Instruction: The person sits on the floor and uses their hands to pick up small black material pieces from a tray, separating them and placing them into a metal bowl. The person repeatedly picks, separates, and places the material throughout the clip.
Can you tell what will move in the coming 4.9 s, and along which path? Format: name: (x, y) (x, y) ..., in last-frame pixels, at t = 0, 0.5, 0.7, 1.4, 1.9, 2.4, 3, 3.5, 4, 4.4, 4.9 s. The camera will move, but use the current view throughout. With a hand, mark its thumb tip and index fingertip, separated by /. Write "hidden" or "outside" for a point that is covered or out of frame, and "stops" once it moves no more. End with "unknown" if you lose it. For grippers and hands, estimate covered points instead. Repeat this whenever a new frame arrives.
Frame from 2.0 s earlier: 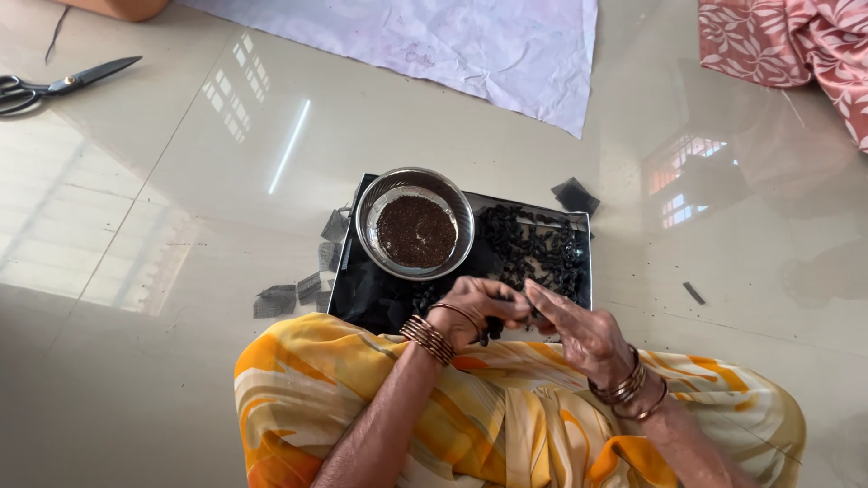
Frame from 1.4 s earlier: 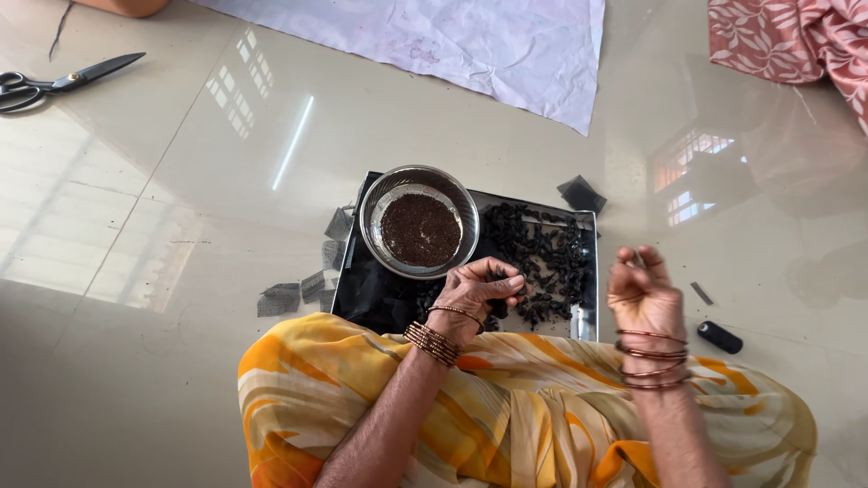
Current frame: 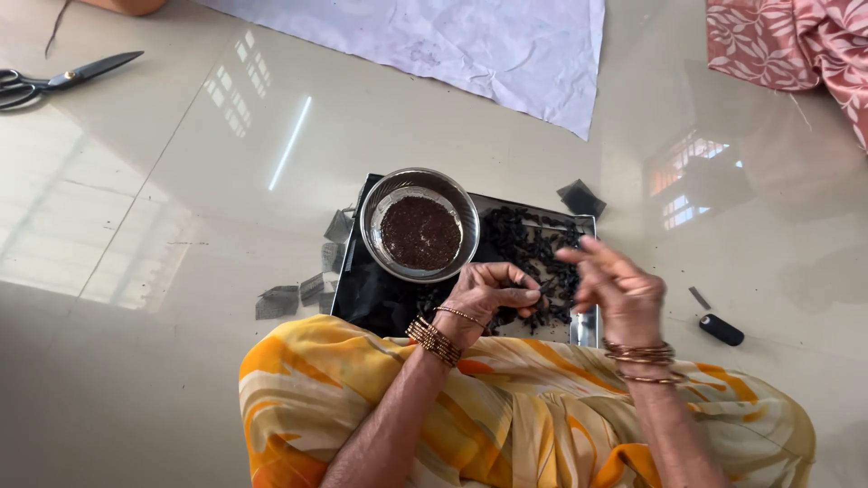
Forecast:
small black fabric bundle: (506, 306) (504, 318) (508, 311) (506, 312) (487, 296) (504, 302) (508, 312) (518, 313) (513, 312) (515, 325) (530, 335)
left hand: (533, 292)/(530, 290) (531, 304)/(532, 294) (533, 300)/(531, 290) (531, 301)/(530, 280) (508, 272)/(500, 268) (530, 287)/(522, 282) (537, 298)/(529, 290) (536, 299)/(537, 297) (536, 293)/(532, 293) (547, 326)/(553, 313) (549, 334)/(548, 332)
right hand: (588, 270)/(581, 246) (558, 314)/(527, 282) (553, 311)/(535, 272) (555, 318)/(533, 285) (770, 287)/(768, 279) (613, 297)/(591, 290) (555, 321)/(543, 287) (565, 326)/(552, 300) (615, 285)/(618, 276) (645, 314)/(644, 315) (620, 327)/(621, 326)

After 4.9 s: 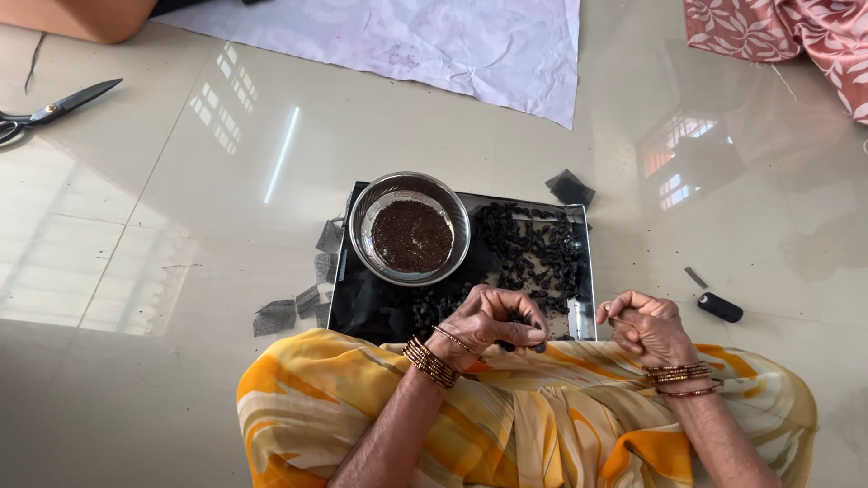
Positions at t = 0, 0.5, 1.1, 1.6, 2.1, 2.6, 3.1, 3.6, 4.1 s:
small black fabric bundle: (518, 333) (491, 330) (491, 325) (498, 314) (498, 312) (503, 300) (508, 294) (503, 300) (510, 285)
left hand: (537, 330)/(536, 329) (518, 308)/(521, 312) (523, 324)/(525, 318) (525, 302)/(521, 301) (528, 296)/(525, 295) (529, 284)/(527, 279) (529, 279)/(526, 279) (525, 278)/(520, 286) (536, 283)/(531, 284)
right hand: (614, 314)/(614, 313) (733, 289)/(736, 280) (543, 279)/(542, 277) (559, 269)/(556, 261) (562, 264)/(560, 260) (556, 271)/(552, 260) (550, 281)/(545, 278) (532, 294)/(536, 281) (558, 292)/(539, 289)

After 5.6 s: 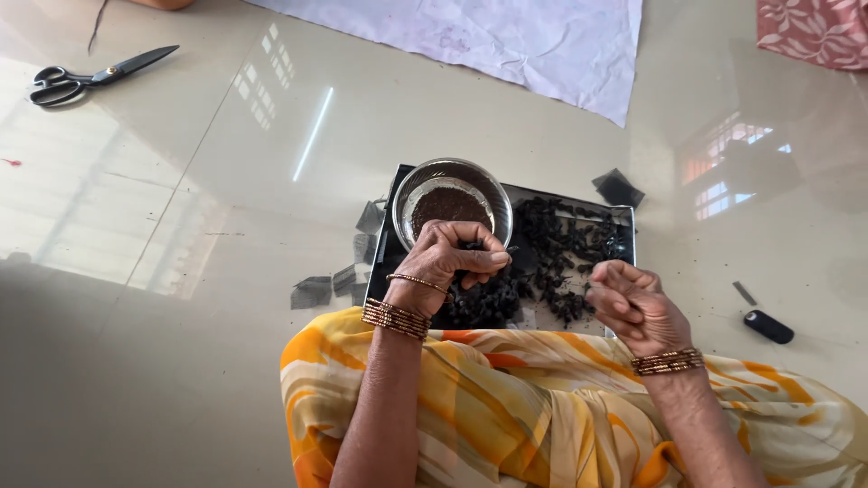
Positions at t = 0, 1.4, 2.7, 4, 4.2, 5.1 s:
small black fabric bundle: (475, 260) (526, 298) (518, 280) (496, 267) (504, 276) (549, 313)
left hand: (505, 259)/(496, 261) (562, 302)/(554, 302) (550, 279)/(541, 278) (530, 273)/(525, 272) (533, 267)/(529, 268) (577, 318)/(571, 317)
right hand: (605, 278)/(589, 283) (588, 331)/(570, 335) (600, 305)/(584, 310) (588, 284)/(574, 292) (613, 271)/(595, 279) (598, 287)/(587, 297)

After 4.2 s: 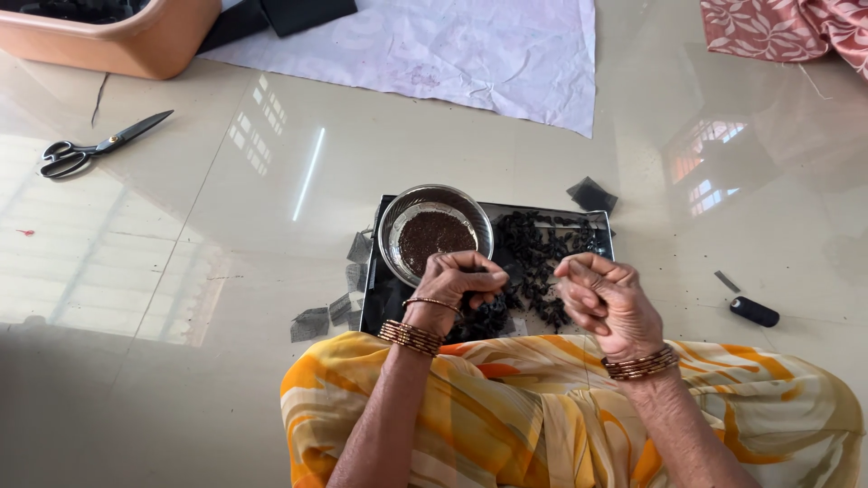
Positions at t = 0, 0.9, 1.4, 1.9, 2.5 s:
small black fabric bundle: (475, 285) (523, 316) (517, 305) (496, 286) (492, 298)
left hand: (500, 273)/(497, 275) (550, 318)/(545, 318) (544, 302)/(541, 302) (519, 278)/(518, 277) (518, 295)/(515, 293)
right hand: (575, 269)/(560, 278) (570, 286)/(562, 296) (618, 267)/(603, 257) (619, 306)/(606, 287) (547, 323)/(533, 310)

